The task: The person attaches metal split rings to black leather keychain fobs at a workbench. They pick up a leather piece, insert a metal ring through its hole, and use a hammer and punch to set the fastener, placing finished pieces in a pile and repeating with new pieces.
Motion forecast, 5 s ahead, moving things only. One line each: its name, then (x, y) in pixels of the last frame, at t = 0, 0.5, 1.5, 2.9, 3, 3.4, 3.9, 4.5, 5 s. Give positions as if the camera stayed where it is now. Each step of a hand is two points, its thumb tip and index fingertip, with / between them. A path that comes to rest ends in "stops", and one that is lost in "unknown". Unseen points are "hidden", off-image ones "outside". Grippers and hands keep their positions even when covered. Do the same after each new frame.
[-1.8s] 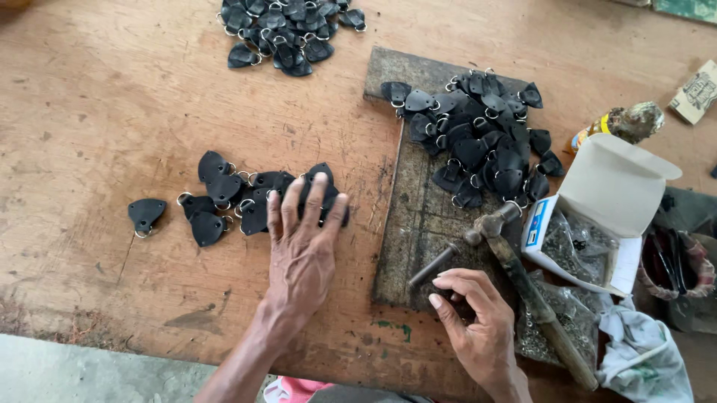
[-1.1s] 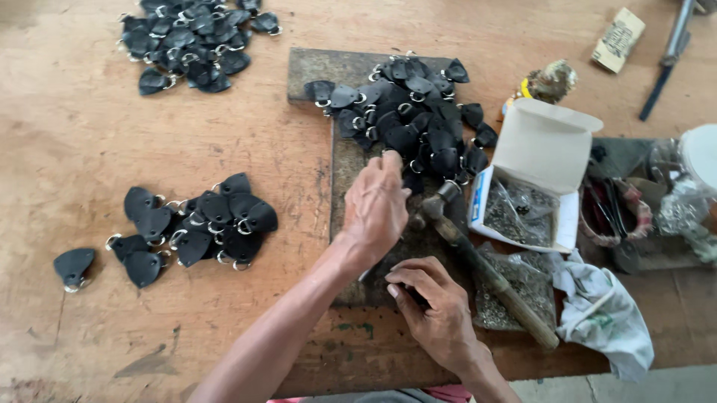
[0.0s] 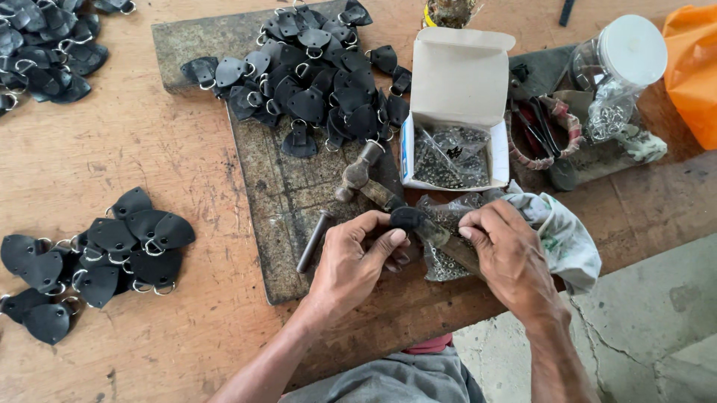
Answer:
steel rod punch: (314, 242) (314, 242) (314, 242) (314, 242) (314, 242) (314, 242) (314, 242) (330, 214) (267, 228)
black leather fob with ring: (406, 219) (412, 220) (430, 259) (392, 205) (392, 204) (398, 203) (396, 203) (395, 232) (337, 258)
left hand: (403, 233)/(406, 228) (406, 239)/(407, 234) (402, 255)/(431, 272) (381, 222)/(384, 213) (380, 221)/(383, 212) (387, 224)/(390, 216) (389, 227)/(386, 219) (367, 232)/(335, 208) (277, 245)/(279, 232)
right hand: (462, 233)/(468, 226) (448, 239)/(448, 236) (436, 266)/(452, 254) (457, 155)/(461, 145) (460, 153)/(464, 142) (412, 222)/(411, 214) (397, 221)/(404, 204) (403, 238)/(399, 221) (336, 292)/(334, 231)

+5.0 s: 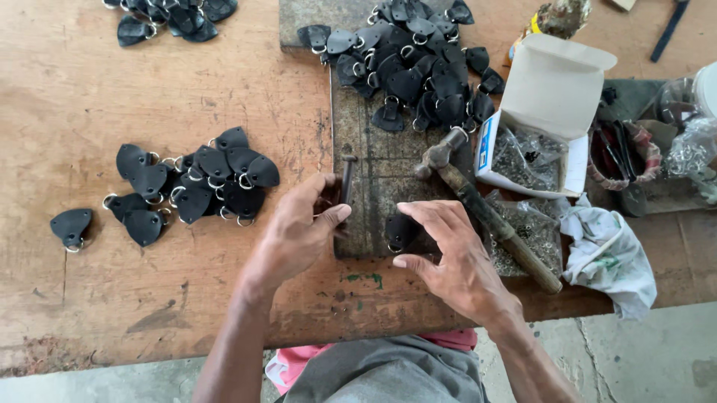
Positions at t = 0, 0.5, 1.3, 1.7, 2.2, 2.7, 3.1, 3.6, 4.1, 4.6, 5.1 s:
ball-peen hammer with wooden handle: (490, 219) (490, 219) (490, 219) (490, 219) (484, 206) (674, 285) (503, 283) (481, 219) (479, 207) stops
steel rod punch: (345, 188) (370, 219) (386, 227) (394, 236) (409, 243) (416, 241) (409, 243) (376, 203) (395, 200) stops
black leather fob with ring: (401, 231) (393, 245) (401, 247) (409, 247) hidden hidden hidden (394, 245) (410, 269) (403, 255) (267, 167)
left hand: (350, 205)/(351, 195) (382, 237)/(382, 225) (396, 244)/(389, 231) (396, 252)/(402, 231) (387, 255)/(405, 234) (401, 254)/(404, 235) (391, 252)/(405, 234) (389, 221)/(378, 215) (401, 212)/(384, 202) (395, 266)/(401, 242) (311, 184)/(298, 159)
right hand: (394, 262)/(403, 205) (392, 272)/(400, 204) (393, 268)/(402, 205) (399, 272)/(402, 214) (464, 198)/(481, 176) (676, 301)/(640, 270) (508, 293)/(500, 295) (455, 209)/(467, 170) (425, 276)/(426, 272) (414, 259)/(420, 250) (408, 245)/(409, 239)

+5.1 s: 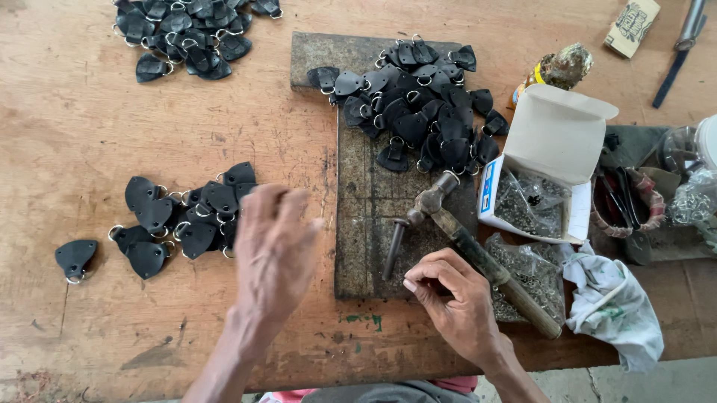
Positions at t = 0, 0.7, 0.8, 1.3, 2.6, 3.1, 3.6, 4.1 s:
black leather fob with ring: (393, 157) (405, 166) (447, 218) (480, 249) (488, 255) (489, 257) (473, 276) (478, 256)
left hand: (315, 221)/(302, 197) (410, 177)/(414, 164) (454, 226)/(460, 216) (466, 251)/(470, 240) (466, 269)/(475, 256) (461, 273)/(475, 256) (474, 257)/(482, 264) (465, 260)/(463, 256)
right hand: (409, 284)/(410, 278) (502, 297)/(501, 284) (527, 291)/(525, 280) (522, 287)/(521, 273) (481, 269)/(506, 253) (475, 270)/(492, 248) (477, 281)/(480, 270) (527, 223)/(522, 212)

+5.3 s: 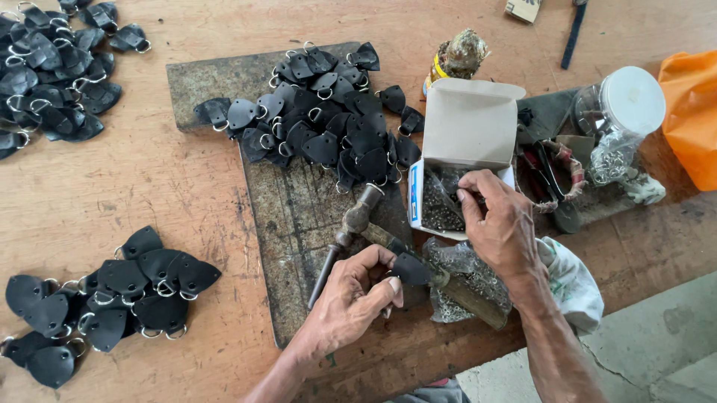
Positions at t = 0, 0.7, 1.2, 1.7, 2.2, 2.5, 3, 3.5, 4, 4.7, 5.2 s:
ball-peen hammer with wooden handle: (423, 266) (423, 266) (423, 266) (423, 266) (423, 266) (423, 266) (423, 266) (423, 266) (416, 258) (562, 318) (442, 327)
steel rod punch: (324, 276) (324, 276) (324, 276) (324, 276) (325, 267) (282, 267) (291, 289) (320, 306) (340, 319) (355, 314) (346, 316)
black leather fob with ring: (410, 269) (409, 249) (408, 251) (409, 309) (367, 297) (360, 295) (337, 314) (345, 314) hidden hidden hidden
left hand: (399, 278)/(401, 274) (398, 266)/(399, 262) (402, 271)/(403, 263) (406, 325)/(395, 317) (328, 277)/(312, 267) (302, 279)/(292, 270) (311, 301)/(306, 284) (332, 318)/(328, 302) (336, 331)/(338, 309) (344, 322)/(344, 305) (342, 321)/(342, 307)
right hand: (461, 192)/(464, 185) (419, 268)/(418, 259) (411, 270)/(415, 252) (419, 321)/(417, 298) (373, 303)/(363, 277) (359, 335)/(355, 268) (337, 355)/(337, 282) (344, 354)/(335, 281) (394, 250)/(409, 219) (563, 337)/(545, 318) (438, 333)/(431, 299)

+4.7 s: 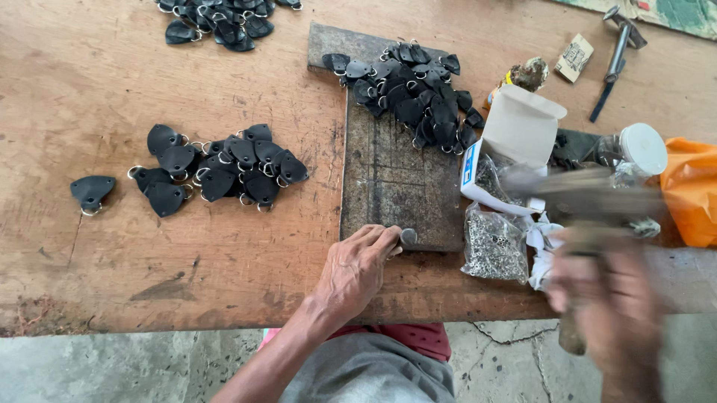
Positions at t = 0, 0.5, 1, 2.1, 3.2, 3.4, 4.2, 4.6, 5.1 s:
ball-peen hammer with wooden handle: (588, 246) (480, 262) (460, 223) (458, 232) stops
steel rod punch: (408, 238) (402, 236) (399, 192) (408, 207) stops
black leather fob with ring: hidden hidden (392, 241) (342, 210) hidden hidden hidden hidden hidden
left hand: (393, 248)/(398, 233) (392, 245)/(398, 231) (397, 208)/(387, 203) (338, 219)/(346, 205) (406, 97)/(382, 66) (403, 102)/(385, 72) (399, 95)/(386, 84) stops
right hand: (584, 267)/(570, 259) (473, 270)/(466, 252) (439, 222)/(448, 189) (416, 244)/(413, 233) (477, 125)/(469, 110) (472, 133)/(465, 105) (459, 150)/(462, 125) (451, 141)/(452, 114) (454, 97)/(443, 55)

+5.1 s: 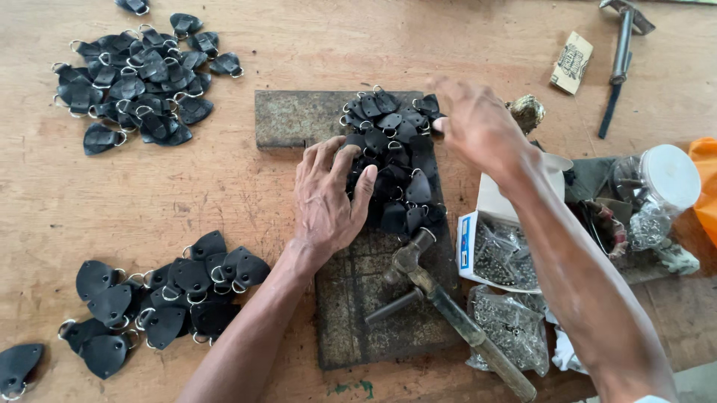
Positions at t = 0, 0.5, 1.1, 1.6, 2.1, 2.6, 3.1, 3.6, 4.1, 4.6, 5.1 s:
black leather fob with ring: hidden hidden hidden (370, 235) (394, 276) (467, 338) (474, 344) (468, 344) (459, 330) (452, 307) (450, 297)
heap of black leather fobs: (392, 162) (393, 160) (383, 166) (374, 176) stops
left hand: (371, 170)/(355, 147) (372, 166)/(355, 141) (385, 181)/(369, 150) (385, 245)/(379, 217) (406, 277)/(412, 258) (453, 343)/(454, 326) (445, 345)/(459, 337) (437, 347)/(459, 336) (445, 334)/(446, 318) (443, 318)/(437, 304) (439, 313)/(439, 302)
right hand: (435, 146)/(415, 98) (428, 136)/(431, 115) (403, 190)/(394, 158) (434, 216)/(431, 175) (503, 318)/(498, 298) (501, 328)/(500, 315) (507, 332)/(502, 319) (467, 339)/(467, 327) (504, 310)/(498, 296) (497, 257)/(496, 249) (509, 257)/(508, 245)

